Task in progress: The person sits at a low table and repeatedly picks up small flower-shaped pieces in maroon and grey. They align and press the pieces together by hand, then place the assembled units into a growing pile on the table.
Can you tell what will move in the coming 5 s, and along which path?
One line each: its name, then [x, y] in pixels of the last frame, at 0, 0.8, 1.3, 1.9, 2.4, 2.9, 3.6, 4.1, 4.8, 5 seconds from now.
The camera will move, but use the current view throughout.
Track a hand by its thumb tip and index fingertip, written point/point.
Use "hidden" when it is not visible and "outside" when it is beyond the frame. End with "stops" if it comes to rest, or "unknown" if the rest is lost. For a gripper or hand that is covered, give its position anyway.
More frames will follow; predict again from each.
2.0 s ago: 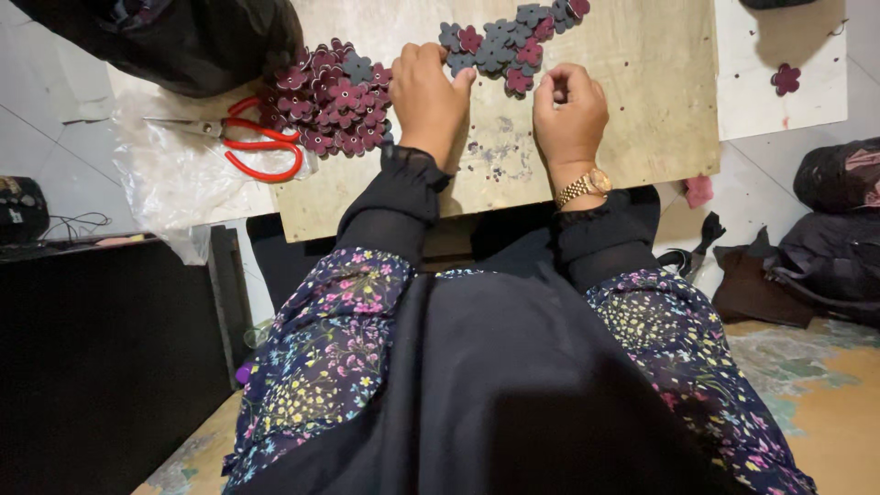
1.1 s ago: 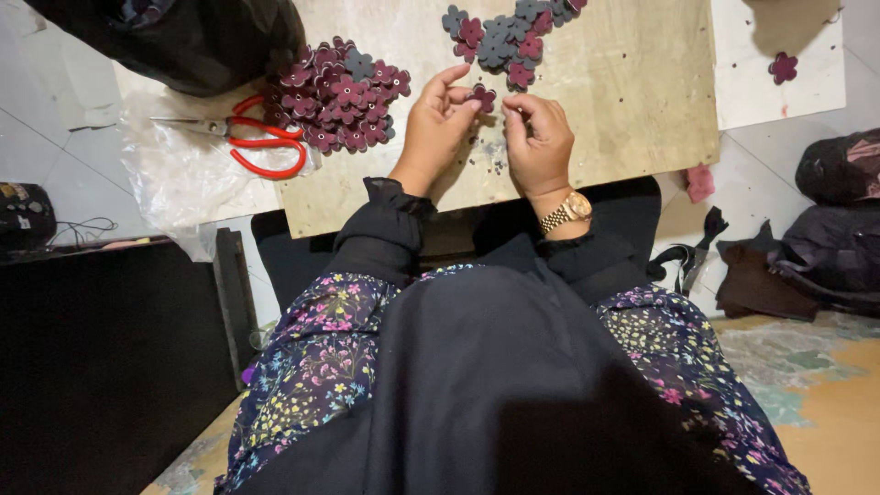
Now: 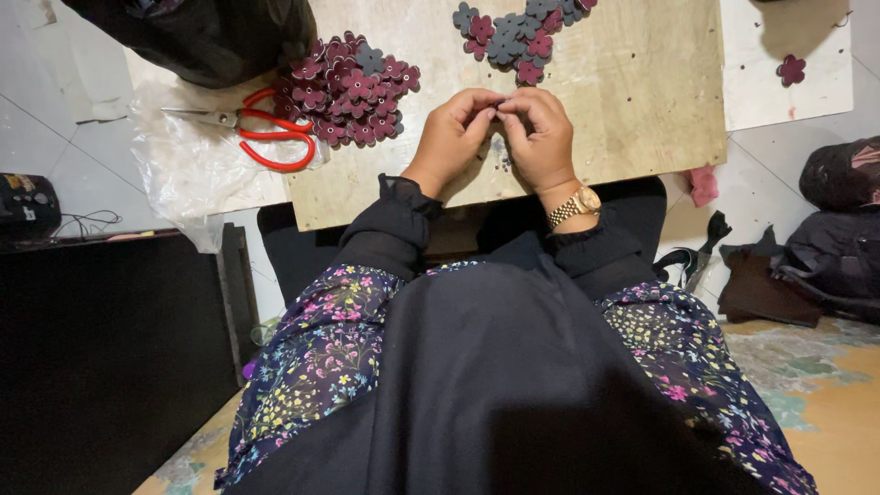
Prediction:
maroon and grey flower piece: hidden hidden hidden hidden hidden [502, 63] [493, 94] [492, 98] [494, 104] [484, 108]
left hand: [491, 112]/[500, 101] [489, 116]/[488, 85] [488, 120]/[494, 112] [351, 86]/[348, 74] [492, 84]/[490, 65] [496, 69]/[494, 46] [476, 93]/[481, 88] [481, 101]/[489, 96] [485, 111]/[492, 106] [475, 105]/[479, 100]
right hand: [505, 113]/[507, 106] [500, 116]/[503, 109] [536, 98]/[538, 84] [557, 76]/[562, 79] [552, 81]/[554, 72] [542, 84]/[543, 79] [512, 102]/[511, 94] [498, 114]/[495, 102] [504, 110]/[505, 98] [546, 101]/[538, 80]

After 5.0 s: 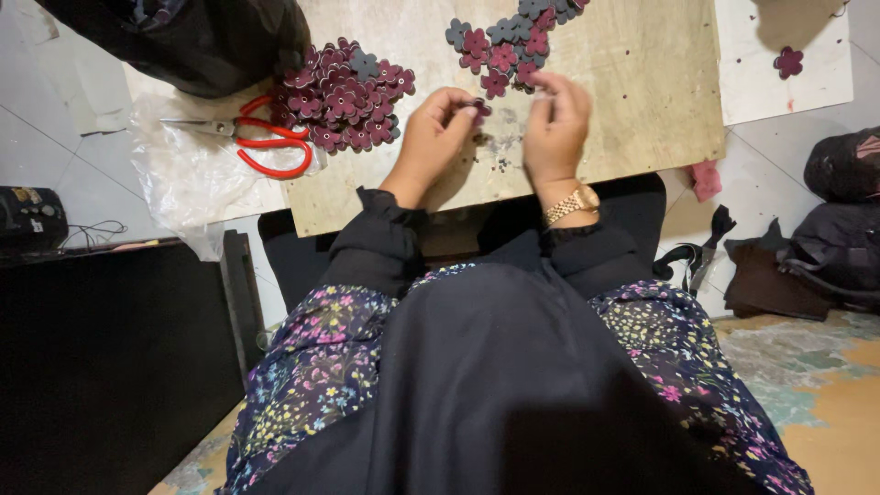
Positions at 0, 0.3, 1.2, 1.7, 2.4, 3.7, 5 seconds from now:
maroon and grey flower piece: [480, 110] [370, 95] hidden hidden hidden hidden hidden
maroon flower piece: [527, 73] [529, 75] [480, 126] [482, 121] [487, 119] [484, 118] [317, 117]
left hand: [471, 108]/[475, 102] [367, 99]/[363, 94] [471, 122]/[474, 108] [473, 120]/[474, 108] [478, 123]/[483, 112] [476, 126]/[483, 120] [335, 111]/[316, 93]
right hand: [541, 101]/[533, 81] [527, 95]/[541, 69] [501, 133]/[493, 125] [537, 101]/[524, 76] [531, 102]/[530, 94] [488, 127]/[502, 113] [531, 60]/[548, 38]

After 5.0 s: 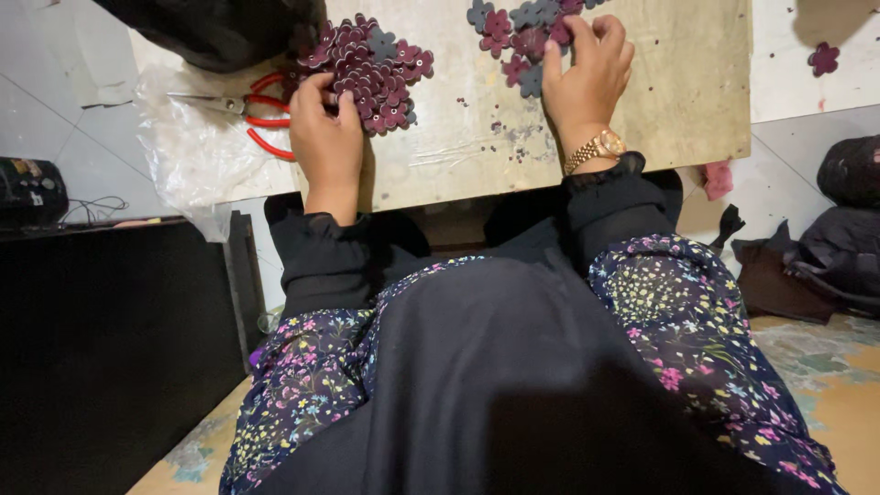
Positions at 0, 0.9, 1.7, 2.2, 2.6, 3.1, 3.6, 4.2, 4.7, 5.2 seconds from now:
maroon flower piece: [517, 69] [517, 69] [517, 69] [517, 69] [517, 69] [517, 69] [517, 69] [517, 69] [517, 69] [505, 83]
maroon flower piece: [561, 32] [532, 89] [506, 91] [503, 89] [504, 94] [506, 97] [507, 95] [493, 112] [328, 100] hidden
left hand: [348, 93]/[329, 75] [512, 115]/[509, 84] [496, 102]/[499, 94] [496, 98]/[504, 91] [499, 104]/[509, 98] [498, 106]/[502, 96] [500, 109]/[502, 99] [481, 118]/[485, 109] [341, 95]/[320, 78] [499, 91]/[491, 70]
right hand: [550, 48]/[568, 25] [551, 87]/[553, 83] [566, 35]/[571, 30] [517, 107]/[515, 95] [517, 109]/[513, 101] [516, 107]/[516, 102] [517, 109]/[518, 103] [534, 71]/[546, 54] [538, 68]/[543, 70] [522, 92]/[527, 87]

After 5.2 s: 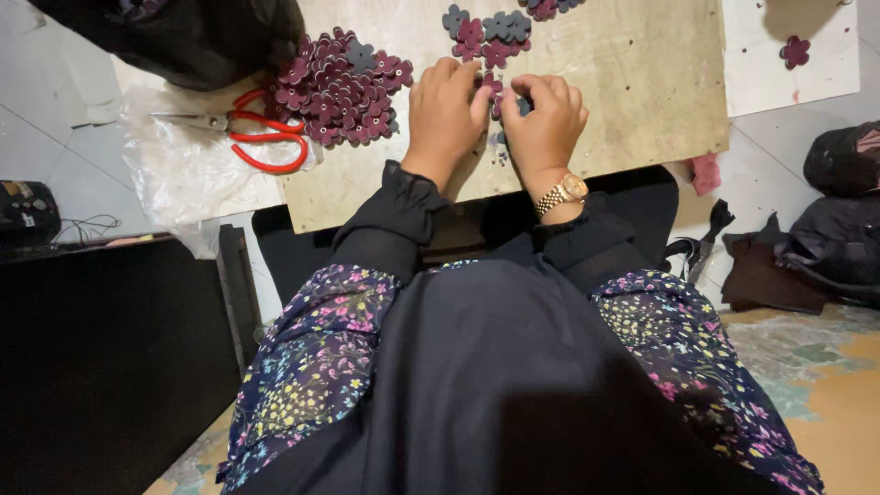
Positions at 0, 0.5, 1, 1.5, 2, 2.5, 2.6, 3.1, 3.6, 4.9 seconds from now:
maroon flower piece: [490, 85] [472, 91] [472, 87] [473, 90] [474, 102] [477, 105] [478, 98] [468, 99] [326, 87] hidden
maroon flower piece: [498, 104] [498, 104] [498, 104] [498, 104] [498, 104] [498, 104] [498, 104] [498, 104] [498, 104] [480, 90]
left hand: [486, 94]/[477, 73] [468, 97]/[471, 89] [468, 97]/[473, 93] [466, 99]/[474, 94] [470, 107]/[479, 101] [472, 109]/[479, 103] [470, 107]/[475, 97] [468, 107]/[472, 100] [336, 83]/[328, 71] [473, 99]/[473, 92]
right hand: [509, 94]/[514, 88] [506, 84]/[511, 78] [476, 107]/[475, 96] [479, 104]/[483, 99] [488, 103]/[486, 97] [485, 105]/[486, 97] [498, 100]/[493, 89] [549, 95]/[551, 77] [538, 104]/[545, 91] [570, 95]/[576, 90]

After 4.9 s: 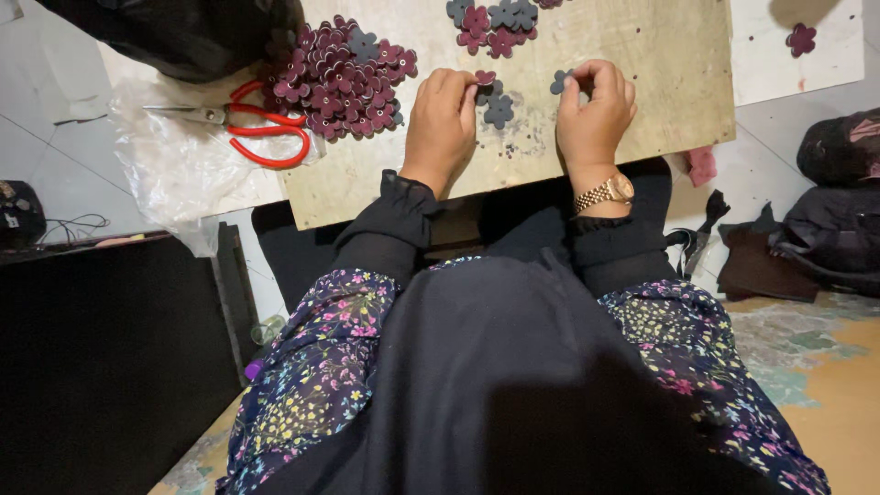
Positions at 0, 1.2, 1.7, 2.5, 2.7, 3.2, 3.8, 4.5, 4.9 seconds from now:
maroon flower piece: [484, 80] [468, 70] stops
left hand: [473, 90]/[473, 82] [461, 105]/[456, 91] [473, 107]/[472, 93] [489, 96]/[492, 78] [485, 94]/[491, 85] [493, 99]/[489, 80] [486, 95]/[483, 68] [494, 107]/[492, 86] [490, 104]/[499, 104]
right hand: [570, 85]/[576, 79] [476, 101]/[481, 91] [577, 67]/[584, 65] [564, 78]/[565, 71] [563, 78]/[563, 72] [546, 89]/[546, 80] [550, 84]/[550, 77] [517, 111]/[515, 103] [512, 111]/[513, 103]

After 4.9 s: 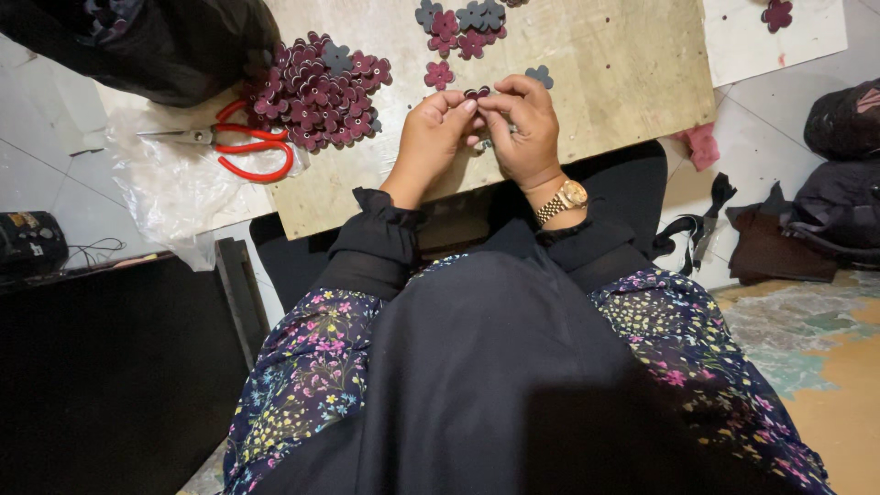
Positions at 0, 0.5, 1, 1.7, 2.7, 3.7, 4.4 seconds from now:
maroon flower piece: [439, 74] [439, 74] [439, 74] [439, 74] [443, 81] [469, 94] [469, 101]
grey and maroon flower piece: [477, 94] [479, 97] [478, 109] [359, 134] hidden hidden hidden
left hand: [468, 103]/[478, 102] [467, 109]/[478, 103] [470, 119]/[475, 105] [367, 135]/[361, 128] [437, 83]/[427, 68] [463, 101]/[472, 96] [459, 111]/[465, 100]
right hand: [487, 108]/[487, 100] [483, 109]/[487, 103] [490, 112]/[490, 103] [448, 107]/[451, 98] [496, 78]/[497, 74] [476, 103]/[482, 98] [475, 106]/[480, 97]

